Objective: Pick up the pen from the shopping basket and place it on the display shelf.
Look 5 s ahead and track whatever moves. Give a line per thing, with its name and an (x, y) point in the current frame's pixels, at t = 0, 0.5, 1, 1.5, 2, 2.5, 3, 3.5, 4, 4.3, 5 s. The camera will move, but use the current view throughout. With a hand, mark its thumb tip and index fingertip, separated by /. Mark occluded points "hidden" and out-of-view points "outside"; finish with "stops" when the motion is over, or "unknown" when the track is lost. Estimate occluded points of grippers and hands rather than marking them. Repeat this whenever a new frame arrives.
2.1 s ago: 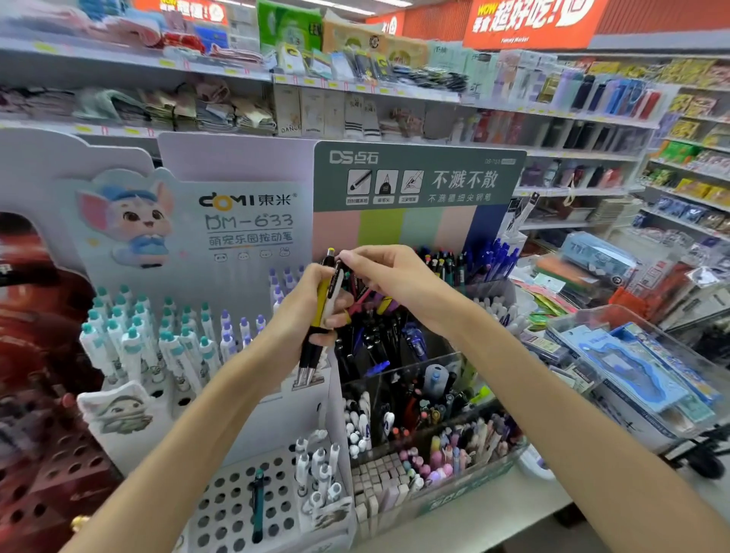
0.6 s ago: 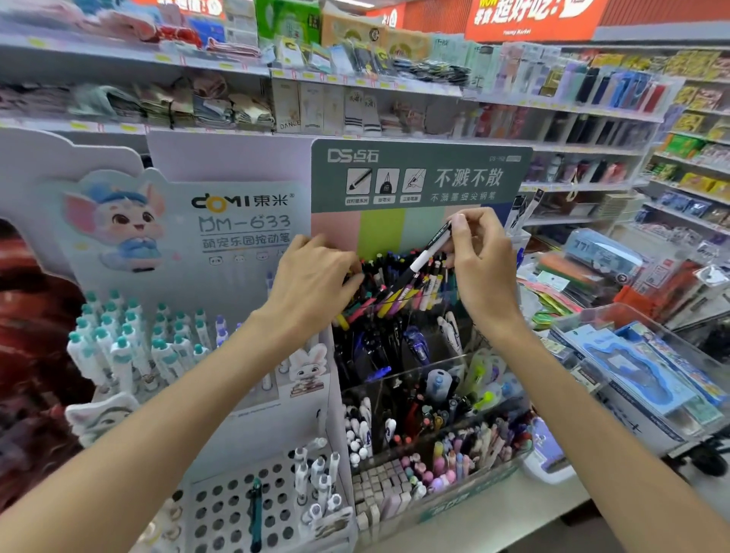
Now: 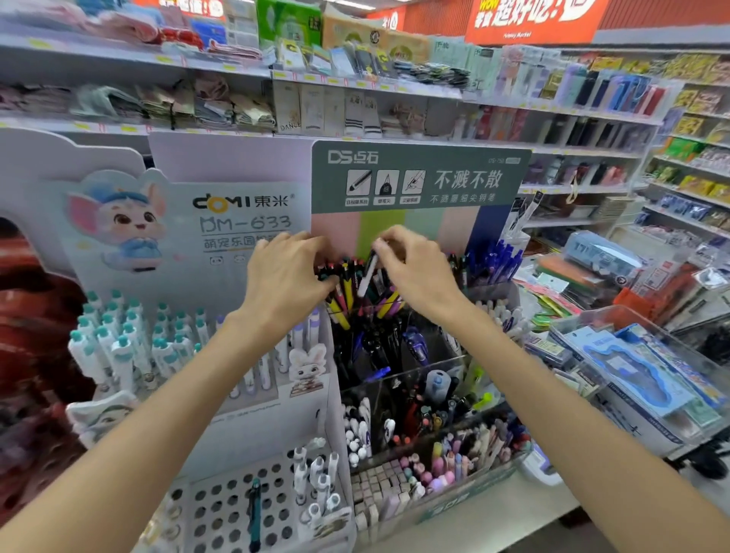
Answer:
white and black pen: (367, 277) (345, 300) hidden hidden hidden hidden hidden hidden hidden hidden hidden
pink and black pen: hidden hidden hidden outside outside outside outside outside outside outside (606, 511)
white and black pen: hidden hidden hidden outside outside outside outside outside outside outside (632, 520)
blue and black pen: hidden hidden hidden outside outside outside outside outside outside outside (674, 534)
left hand: (339, 268)/(328, 251) (323, 261)/(322, 255) (503, 327)/(505, 310) outside outside outside outside outside outside outside (631, 532)/(625, 514)
right hand: (376, 239)/(373, 246) (334, 273)/(342, 276) (531, 374)/(522, 362) outside outside outside outside outside outside outside (671, 512)/(644, 494)

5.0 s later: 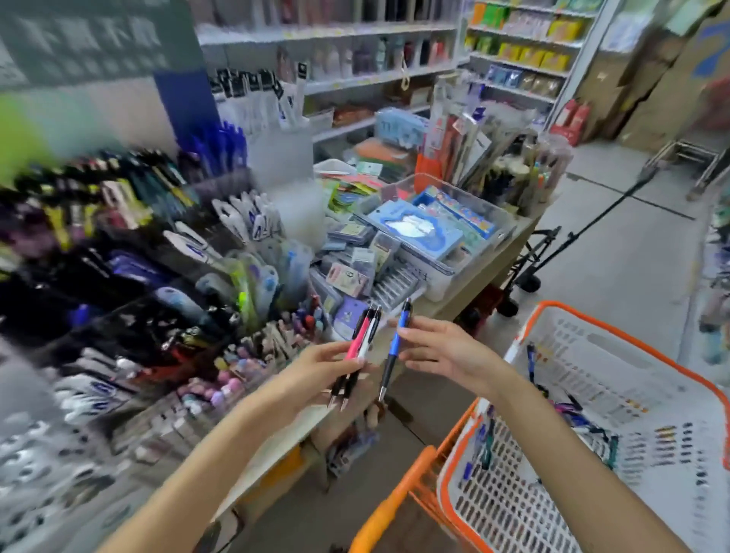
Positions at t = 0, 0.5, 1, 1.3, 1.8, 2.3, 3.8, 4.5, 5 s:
pink and black pen: (352, 352) (142, 270) (106, 237) (102, 238) (91, 239) outside outside hidden hidden
white and black pen: (363, 351) (152, 265) (115, 233) (108, 232) (97, 232) (28, 208) (11, 138) hidden hidden
blue and black pen: (395, 348) (212, 219) (175, 134) (167, 150) hidden hidden hidden hidden hidden
left hand: (367, 361)/(372, 348) (160, 272)/(169, 257) (119, 237)/(132, 222) (116, 235)/(125, 220) (102, 237)/(113, 220) (6, 206)/outside outside outside (170, 260)/(180, 259)
right hand: (396, 331)/(384, 325) (229, 205)/(216, 210) (182, 125)/(189, 112) (159, 145)/(177, 131) (105, 156)/(127, 165) outside/(3, 173) outside (24, 211)/(45, 169) (230, 227)/(235, 229)

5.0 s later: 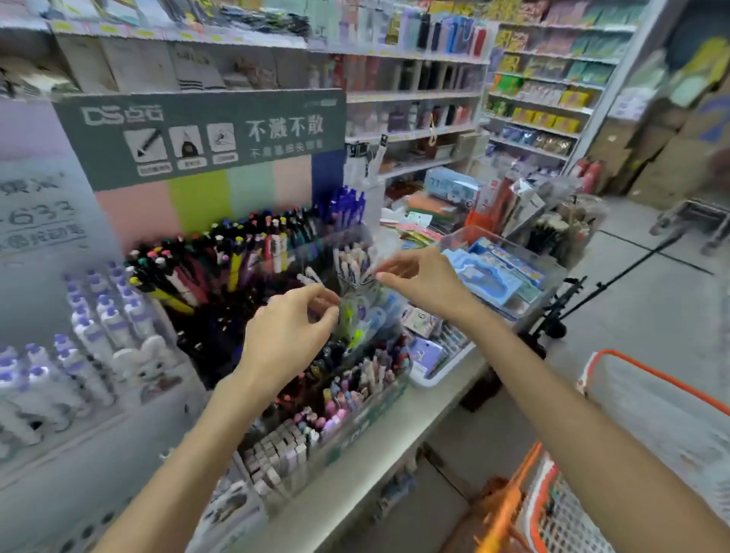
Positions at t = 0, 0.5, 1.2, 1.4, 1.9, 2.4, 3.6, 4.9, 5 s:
clear blue pen: hidden hidden hidden hidden hidden hidden (647, 486) (603, 496) (604, 497)
clear blue pen: hidden hidden hidden hidden hidden (592, 490) (635, 486) (597, 493) (598, 494)
white and black pen: hidden hidden hidden hidden hidden hidden (608, 463) (592, 482) (593, 486)
white and black pen: hidden hidden hidden hidden hidden hidden (668, 518) (628, 492) (628, 495)
left hand: (336, 303)/(339, 302) (581, 424)/(579, 419) (587, 465)/(592, 457) (590, 468)/(592, 454) (592, 473)/(594, 460) (589, 495)/(581, 484) (620, 464)/(629, 473) (618, 473)/(613, 482) (622, 476)/(610, 486)
right hand: (376, 277)/(375, 278) (633, 454)/(620, 454) (653, 501)/(642, 485) (638, 499)/(629, 457) (618, 481)/(613, 458) (614, 501)/(609, 486) (631, 466)/(623, 492) (622, 471)/(613, 469) (622, 473)/(615, 473)

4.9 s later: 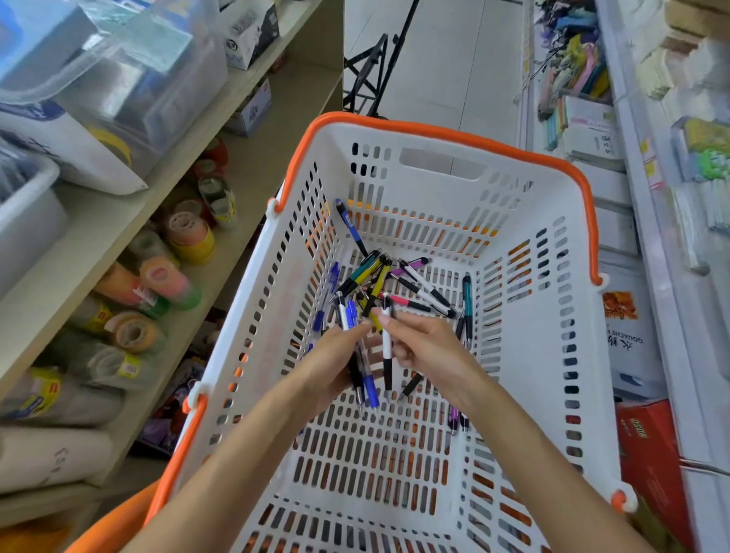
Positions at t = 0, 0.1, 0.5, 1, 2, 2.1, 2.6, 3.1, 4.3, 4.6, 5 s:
clear blue pen: (365, 359) (367, 359) (353, 373) (316, 410) hidden hidden hidden hidden hidden hidden hidden
clear blue pen: (356, 359) (359, 359) (342, 377) (298, 423) hidden hidden hidden hidden hidden hidden hidden
white and black pen: (348, 348) (352, 351) (351, 327) (297, 352) hidden hidden hidden hidden hidden hidden hidden
white and black pen: (387, 344) (387, 350) (368, 336) (313, 349) hidden hidden hidden hidden hidden hidden hidden
left hand: (377, 318)/(381, 328) (383, 320)/(380, 332) (379, 305)/(381, 341) (352, 324)/(359, 332) unknown
right hand: (376, 317)/(367, 319) (378, 318)/(367, 325) (377, 311)/(379, 338) (308, 273)/(316, 299) unknown

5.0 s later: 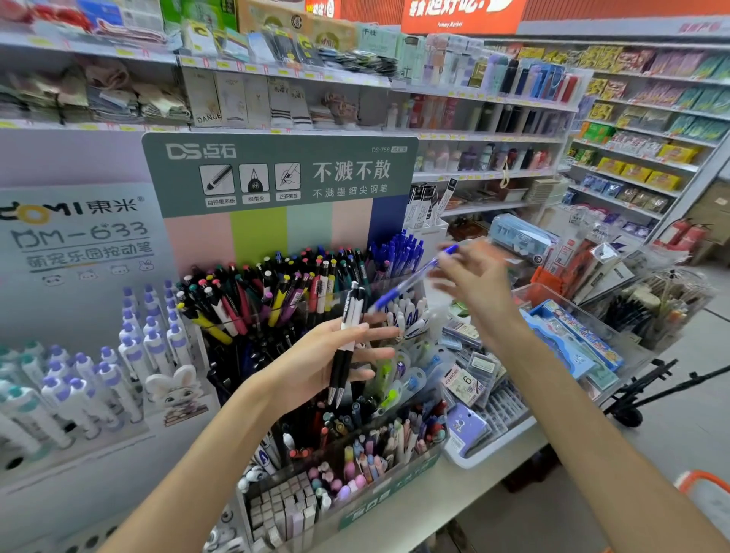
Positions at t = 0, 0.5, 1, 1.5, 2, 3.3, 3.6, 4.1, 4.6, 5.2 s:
clear blue pen: (413, 279) (405, 250) (402, 251) hidden hidden hidden hidden hidden hidden hidden
white and black pen: (343, 340) (329, 336) (321, 332) (342, 291) (334, 258) hidden hidden hidden hidden hidden
white and black pen: (351, 341) (337, 337) (332, 330) (374, 292) (420, 262) (372, 263) (363, 276) (363, 285) hidden hidden
left hand: (373, 326)/(388, 323) (361, 324)/(376, 317) (329, 299)/(349, 310) (347, 284)/(351, 276) (352, 242)/(335, 207) (294, 285)/(282, 251) (283, 302)/(283, 279) (285, 327)/(294, 311) (447, 387)/(450, 376) outside
right hand: (440, 259)/(434, 251) (417, 240)/(418, 224) (405, 254)/(414, 243) (387, 262)/(380, 262) (438, 230)/(429, 232) (369, 240)/(375, 233) (353, 253)/(364, 246) (356, 264)/(363, 254) (503, 387)/(497, 379) outside

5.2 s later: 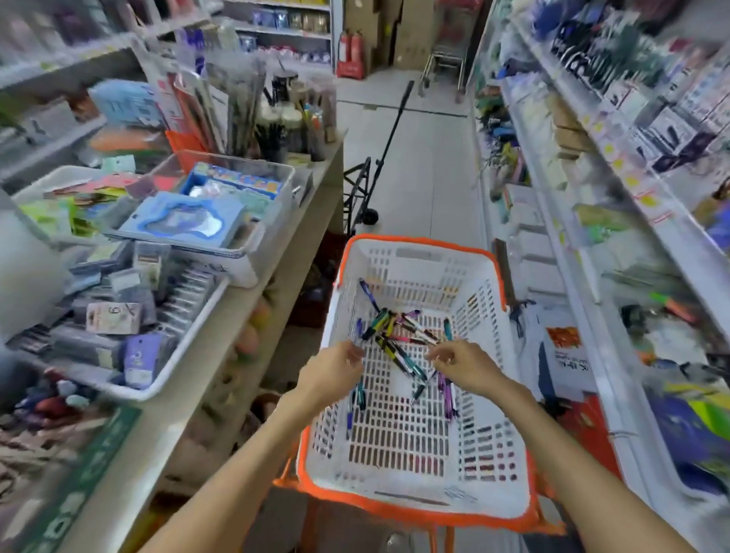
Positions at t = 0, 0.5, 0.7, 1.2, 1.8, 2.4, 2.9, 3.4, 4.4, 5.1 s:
bunch of yellow and teal pens: (378, 324) (378, 324) (378, 324) (379, 327) (368, 353) (376, 346) (379, 356) (370, 351) (374, 367) (374, 360)
pink and black pen: (405, 340) (405, 340) (405, 340) (397, 343) (408, 331) (407, 336) (399, 351) (386, 354) (377, 370) (378, 361)
yellow and black pen: (390, 352) (390, 352) (390, 352) (390, 352) (411, 332) (416, 325) (403, 339) (387, 346) hidden hidden
teal and black pen: (413, 367) (413, 367) (413, 367) (416, 366) (421, 364) (438, 363) (430, 372) (422, 370) (409, 336) (385, 353)
pair of white pens: (420, 331) (420, 331) (420, 332) (421, 334) (423, 338) (431, 330) (417, 340) (419, 343) (441, 325) (427, 350)
left hand: (357, 358)/(364, 351) (380, 341)/(375, 331) (392, 337)/(368, 324) (384, 332)/(370, 332) (382, 346)/(385, 341) (390, 333)/(392, 323) (400, 332)/(403, 345) (384, 328)/(392, 335) (385, 333)/(385, 349) (381, 333)/(387, 337)
right hand: (431, 360)/(425, 360) (414, 361)/(423, 339) (401, 374)/(423, 328) (396, 358)/(408, 338) (403, 342)/(403, 347) (409, 336)/(401, 344) (397, 345)/(397, 357) (402, 342)/(394, 356) (414, 319)/(412, 326) (415, 336)/(407, 342)

